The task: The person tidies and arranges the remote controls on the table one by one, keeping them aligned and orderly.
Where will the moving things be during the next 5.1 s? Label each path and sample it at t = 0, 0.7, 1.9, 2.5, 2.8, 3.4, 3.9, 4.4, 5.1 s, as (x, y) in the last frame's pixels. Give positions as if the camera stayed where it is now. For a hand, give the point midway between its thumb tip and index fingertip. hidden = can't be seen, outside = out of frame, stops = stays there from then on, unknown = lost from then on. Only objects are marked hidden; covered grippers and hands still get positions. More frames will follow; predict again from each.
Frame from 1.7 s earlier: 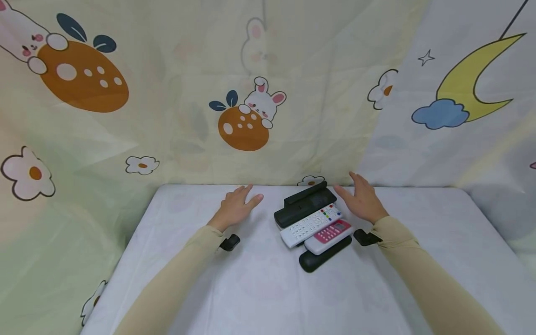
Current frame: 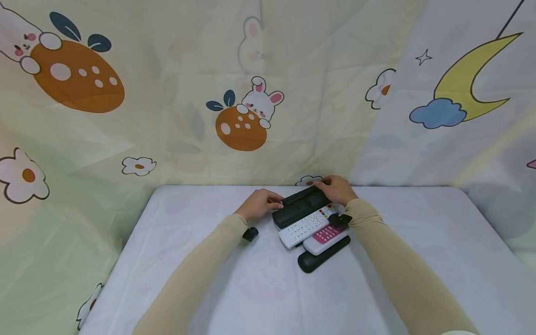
small black remote control: (301, 195) (298, 191) (283, 193) (271, 198) (264, 201) (250, 208) (241, 213) (232, 217) (223, 224)
left hand: (285, 204) (282, 199) (267, 201) (257, 211) (253, 215) (243, 222) (235, 230) (226, 235) (216, 243)
right hand: (323, 182) (321, 178) (305, 178) (291, 180) (283, 182) (269, 187) (258, 192) (246, 197) (235, 205)

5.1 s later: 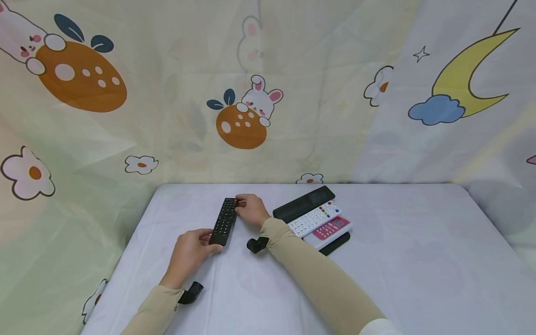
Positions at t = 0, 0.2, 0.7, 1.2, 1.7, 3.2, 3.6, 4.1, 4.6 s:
left hand: (218, 240) (217, 242) (214, 242) (213, 243) (214, 231) (261, 209) (274, 206) (278, 208) (284, 214)
right hand: (236, 203) (234, 204) (232, 206) (232, 205) (239, 201) (294, 186) (305, 183) (319, 183) (328, 185)

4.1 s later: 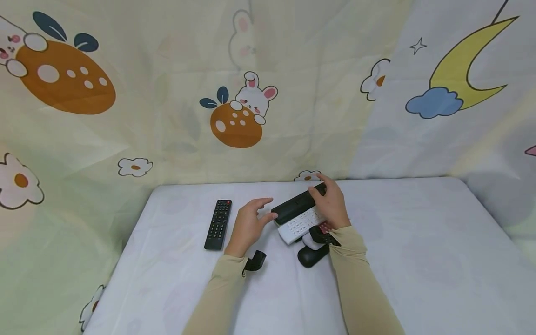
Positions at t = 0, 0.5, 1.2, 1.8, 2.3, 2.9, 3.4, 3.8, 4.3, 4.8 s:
long black remote control with white buttons: (300, 204) (301, 202) (301, 203) (301, 201) (300, 198) (301, 198) (301, 196) (298, 196) (287, 203) (280, 206)
left hand: (276, 208) (282, 214) (283, 215) (284, 214) (285, 210) (285, 216) (288, 214) (285, 216) (278, 224) (271, 231)
right hand: (317, 180) (326, 182) (329, 187) (330, 184) (329, 181) (330, 174) (331, 173) (327, 174) (315, 176) (302, 175)

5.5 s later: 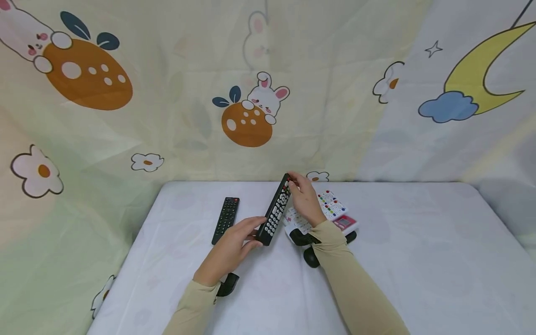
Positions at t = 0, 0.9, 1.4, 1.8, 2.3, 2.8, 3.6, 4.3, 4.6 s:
long black remote control with white buttons: (276, 208) (261, 213) (255, 215) (252, 218) (250, 219) (251, 220) (250, 223) (252, 215) (252, 215)
left hand: (265, 233) (250, 238) (243, 241) (239, 242) (240, 244) (240, 245) (237, 250) (236, 241) (241, 236)
right hand: (291, 177) (271, 181) (262, 184) (259, 186) (256, 188) (254, 190) (252, 193) (258, 192) (264, 191)

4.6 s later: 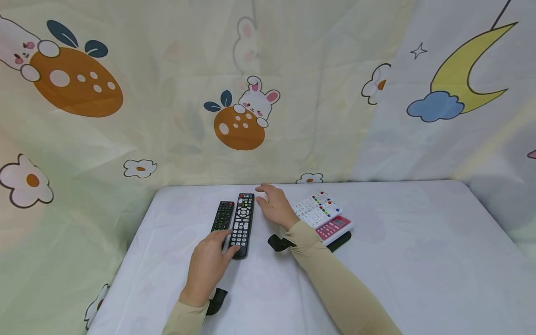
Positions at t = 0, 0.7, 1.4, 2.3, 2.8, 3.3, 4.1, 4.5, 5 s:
white remote control with pink logo: (307, 205) (307, 205) (307, 205) (307, 205) (297, 205) (293, 203) (286, 198) (283, 200) (273, 205)
left hand: (235, 240) (253, 230) (271, 216) (281, 220) (281, 222) (280, 221) (276, 218) (274, 220) (267, 226)
right hand: (258, 193) (279, 189) (301, 181) (318, 185) (322, 189) (319, 187) (312, 183) (308, 181) (300, 182)

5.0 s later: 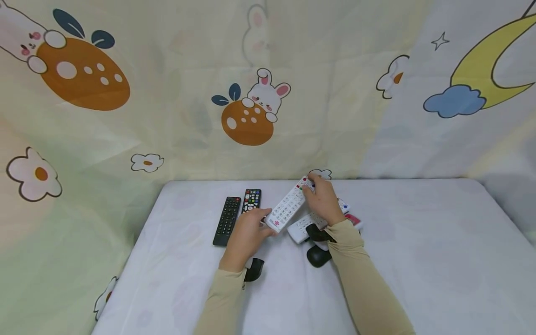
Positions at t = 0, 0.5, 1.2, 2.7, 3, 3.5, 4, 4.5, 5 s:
white remote control with pink logo: (288, 206) (284, 209) (277, 214) (271, 219) stops
left hand: (275, 223) (274, 230) (270, 236) (271, 245) (271, 247) (271, 246) (270, 245) (270, 240) (274, 238)
right hand: (308, 179) (299, 181) (289, 183) (270, 190) (270, 191) (269, 192) (269, 192) (269, 192) (276, 189)

